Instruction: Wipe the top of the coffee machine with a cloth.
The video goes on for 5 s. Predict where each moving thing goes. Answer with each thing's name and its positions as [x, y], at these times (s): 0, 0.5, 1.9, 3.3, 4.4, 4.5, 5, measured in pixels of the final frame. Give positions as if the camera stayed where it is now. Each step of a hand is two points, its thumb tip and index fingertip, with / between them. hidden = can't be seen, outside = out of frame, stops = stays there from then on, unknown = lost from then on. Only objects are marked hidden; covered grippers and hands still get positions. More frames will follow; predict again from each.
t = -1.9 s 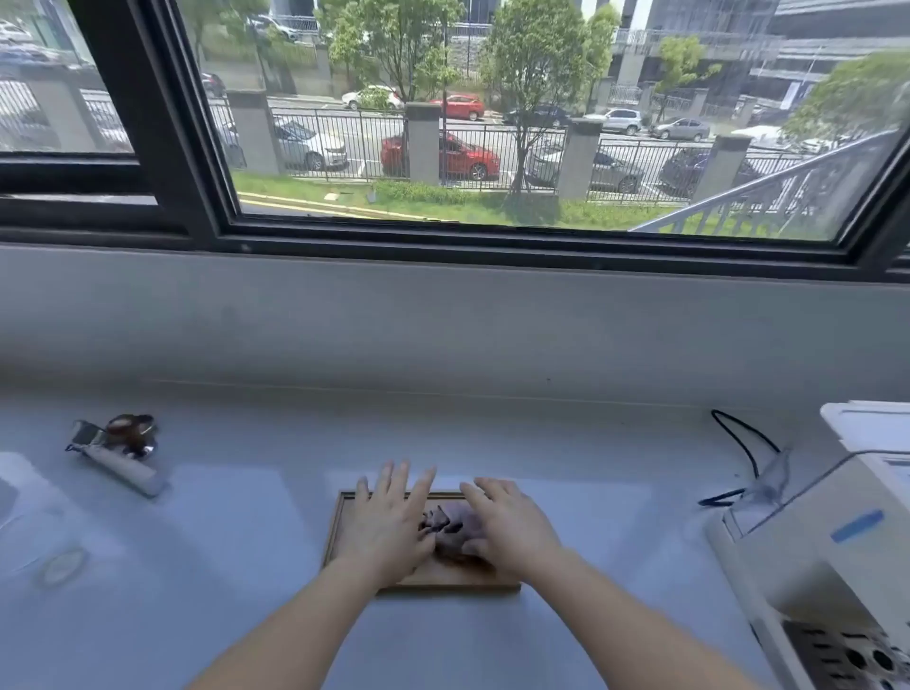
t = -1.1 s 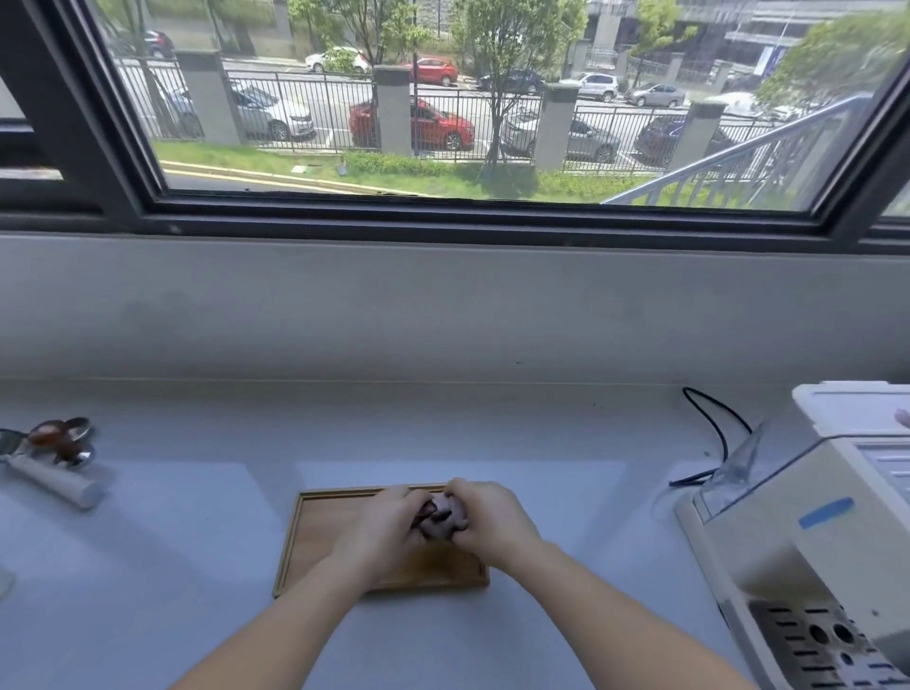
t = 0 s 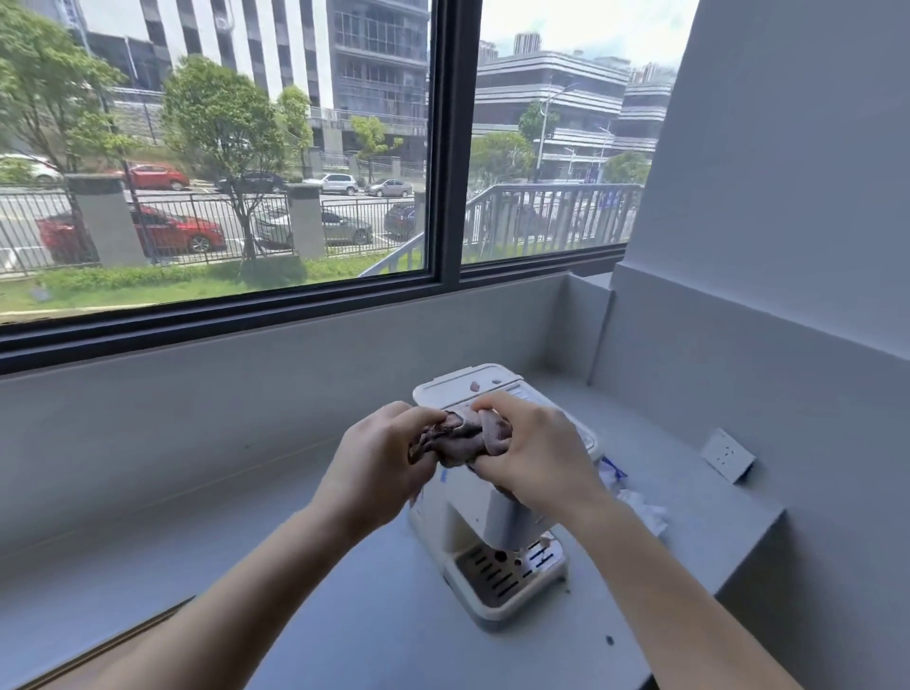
brown-grey cloth: [462, 438] [536, 456] [542, 444] [523, 409] [522, 418] [521, 401] [507, 393]
left hand: [424, 454]/[448, 420] [514, 469]/[520, 445] [459, 435]/[460, 433] stops
right hand: [483, 462]/[473, 414] [541, 472]/[531, 427] [554, 453]/[547, 432] [533, 406]/[520, 393] [536, 417]/[519, 400] [536, 397]/[524, 384] [522, 398]/[508, 386]

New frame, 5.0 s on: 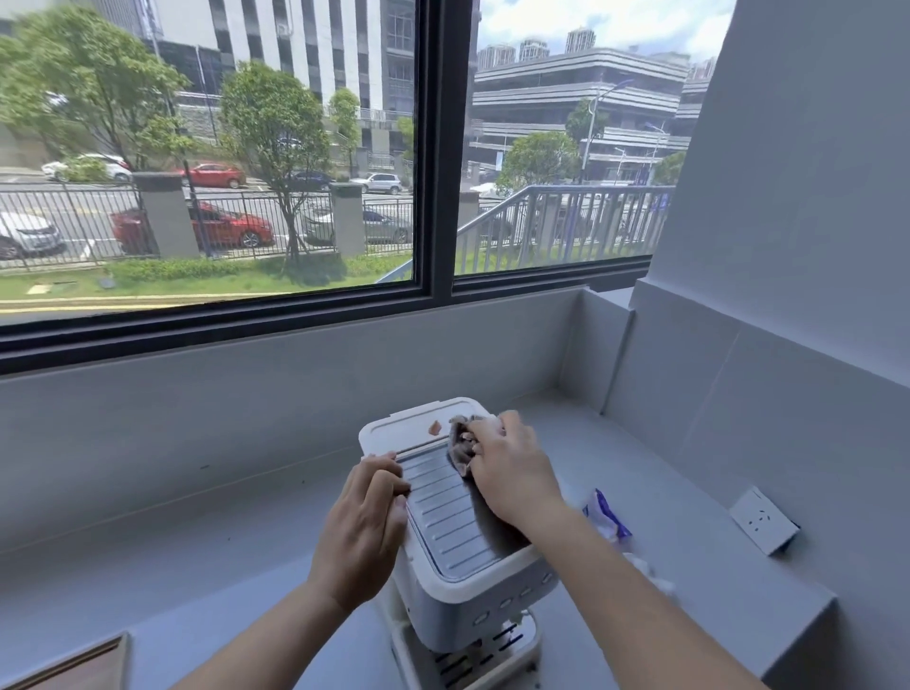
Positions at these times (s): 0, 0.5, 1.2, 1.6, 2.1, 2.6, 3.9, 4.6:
brown-grey cloth: [466, 444] [413, 488] [453, 444] [428, 439] [409, 429] [430, 360] [481, 407] [440, 441]
left hand: [394, 496]/[405, 497] [398, 487]/[403, 444] [455, 448]/[455, 433] [431, 445]/[418, 438] [420, 432]/[401, 435] [438, 342]/[440, 336] [489, 403]/[485, 405] [451, 435]/[455, 424]
right hand: [485, 450]/[472, 433] [422, 505]/[415, 433] [488, 480]/[489, 479] [490, 480]/[488, 479] [490, 481]/[486, 475] [485, 486]/[480, 469] [484, 491]/[486, 482] [485, 484]/[485, 470]

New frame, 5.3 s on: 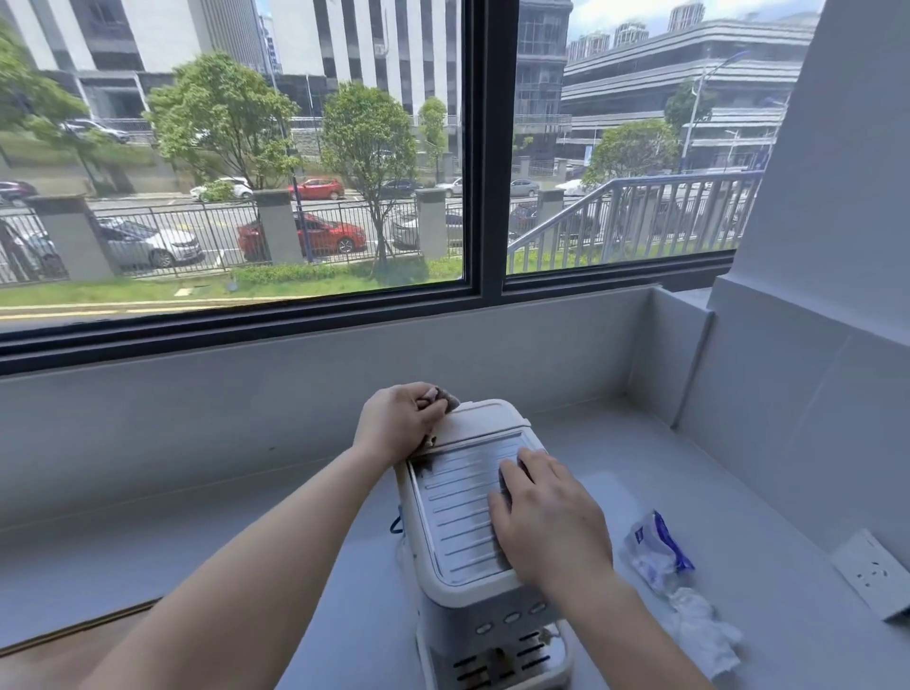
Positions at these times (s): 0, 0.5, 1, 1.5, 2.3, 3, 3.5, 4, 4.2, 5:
brown-grey cloth: [432, 405] [452, 491] [516, 555] [439, 461] [495, 577] [572, 538] [479, 500] [443, 504] [392, 493] [395, 549]
left hand: [443, 401]/[454, 402] [467, 483]/[462, 484] [539, 555]/[517, 546] [453, 447]/[437, 448] [431, 446]/[461, 452] [440, 496]/[446, 481] [479, 535]/[451, 439] [449, 513]/[444, 473] [400, 500]/[399, 477] [390, 531]/[393, 533]
right hand: [501, 485]/[507, 480] [504, 481]/[506, 476] [539, 451]/[523, 443] [531, 466]/[514, 461] [490, 588]/[482, 468] [579, 540]/[568, 505] [492, 478]/[470, 432] [497, 469]/[496, 480] [483, 472]/[483, 477] [481, 475]/[473, 463]

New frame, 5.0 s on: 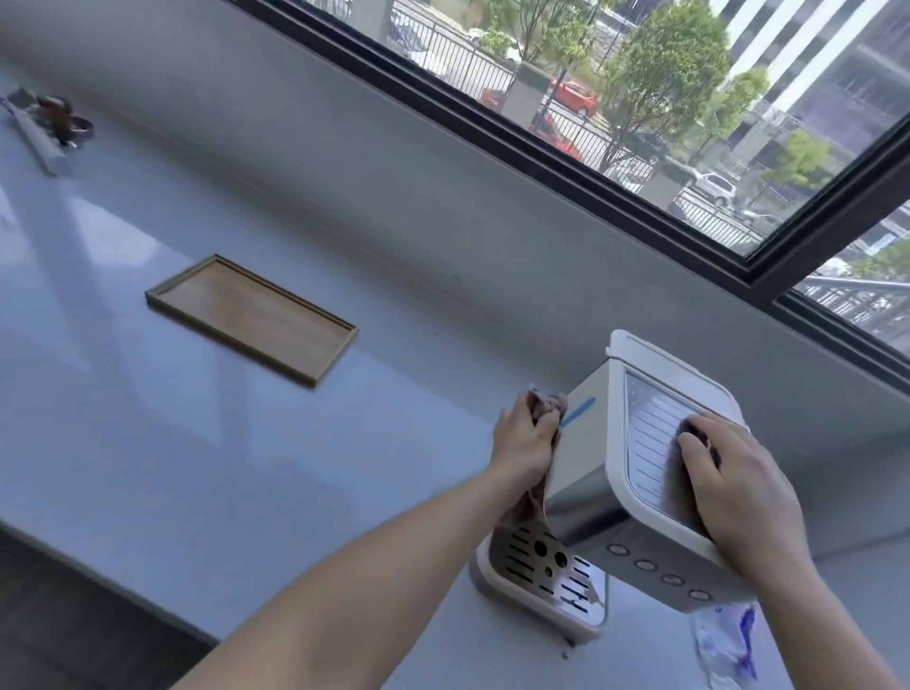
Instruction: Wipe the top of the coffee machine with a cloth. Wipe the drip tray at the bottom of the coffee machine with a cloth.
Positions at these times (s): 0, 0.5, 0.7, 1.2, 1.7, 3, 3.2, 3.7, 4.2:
brown-grey cloth: [542, 427] [584, 356] [581, 338] [585, 333] [659, 388] [724, 687] outside [593, 679] [584, 628]
left hand: [552, 410]/[547, 415] [597, 363]/[593, 363] [597, 339]/[592, 340] [594, 329]/[606, 329] [678, 394]/[679, 398] [629, 513]/[642, 467] [500, 571]/[503, 523] [500, 605]/[501, 543] [505, 610]/[501, 538]
right hand: [692, 436]/[682, 420] [688, 438]/[678, 423] [688, 436]/[679, 423] [693, 434]/[683, 432] [699, 436]/[685, 442] [716, 666]/[755, 643] outside [571, 687]/[579, 666] [575, 642]/[578, 620]

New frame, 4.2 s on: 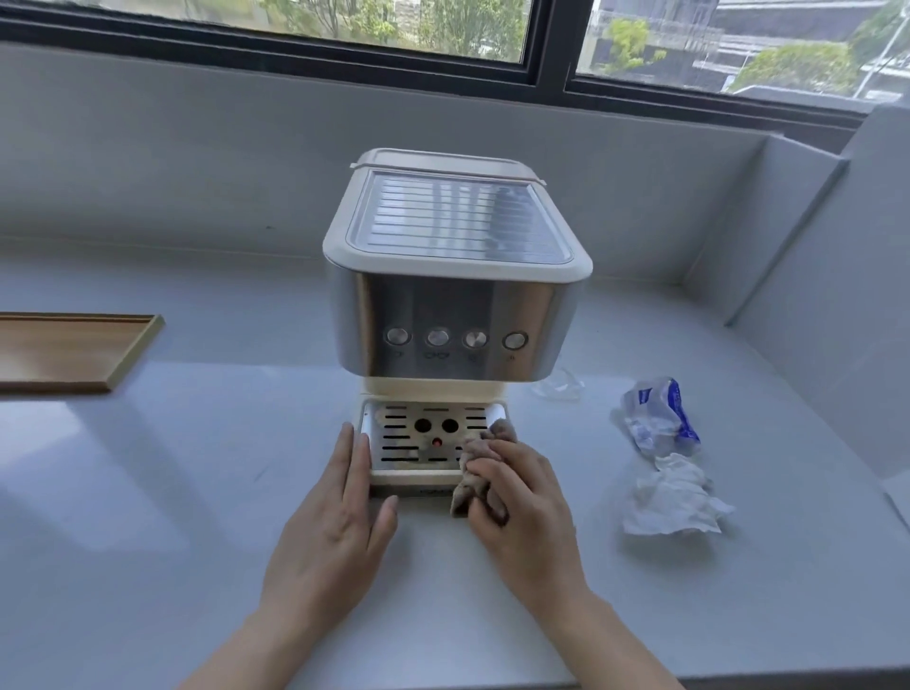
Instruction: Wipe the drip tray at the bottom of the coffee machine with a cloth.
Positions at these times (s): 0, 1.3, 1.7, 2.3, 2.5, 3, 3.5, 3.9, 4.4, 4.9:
brown-grey cloth: [483, 472] [498, 449] [530, 457] [477, 525] [524, 513] [562, 474] [455, 444] [422, 441] [422, 431] [384, 432]
left hand: [392, 499]/[361, 431] [391, 500]/[360, 431] [383, 491]/[363, 432] [377, 490]/[364, 435] [376, 491]/[364, 437] [378, 490]/[367, 437] [379, 488]/[367, 434] [379, 490]/[364, 432] [376, 485]/[343, 426] [377, 485]/[345, 427]
right hand: [482, 493]/[471, 467] [482, 464]/[481, 411] [515, 479]/[527, 450] [458, 547]/[466, 528] [535, 536]/[524, 520] [568, 505]/[553, 438] [448, 472]/[445, 444] [415, 468]/[410, 437] [423, 443]/[414, 415] [387, 453]/[373, 415]

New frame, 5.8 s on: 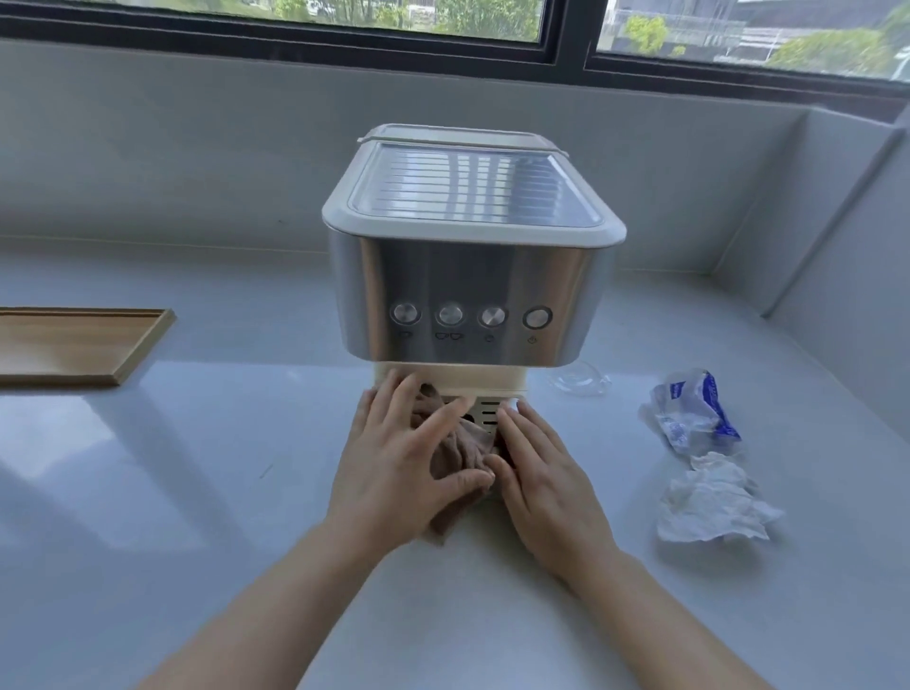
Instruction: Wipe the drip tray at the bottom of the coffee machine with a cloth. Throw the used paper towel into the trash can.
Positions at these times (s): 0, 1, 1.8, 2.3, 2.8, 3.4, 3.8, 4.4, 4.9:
brown-grey cloth: [455, 452] [402, 452] [338, 507] [460, 595] [417, 575] [321, 578] [102, 538] [46, 491] [48, 492]
left hand: [490, 471]/[465, 398] [391, 440]/[395, 427] [337, 512]/[343, 474] [447, 582]/[438, 499] [400, 607]/[410, 533] [287, 605]/[319, 554] [55, 582]/[106, 528] [21, 518]/[47, 478] [12, 521]/[46, 476]
right hand: [493, 452]/[502, 407] [495, 452]/[501, 411] [497, 453]/[500, 415] [517, 485]/[520, 432] [458, 598]/[394, 495] [344, 615]/[341, 558] [146, 572]/[131, 526] [79, 509]/[79, 470] [77, 527]/[83, 452]

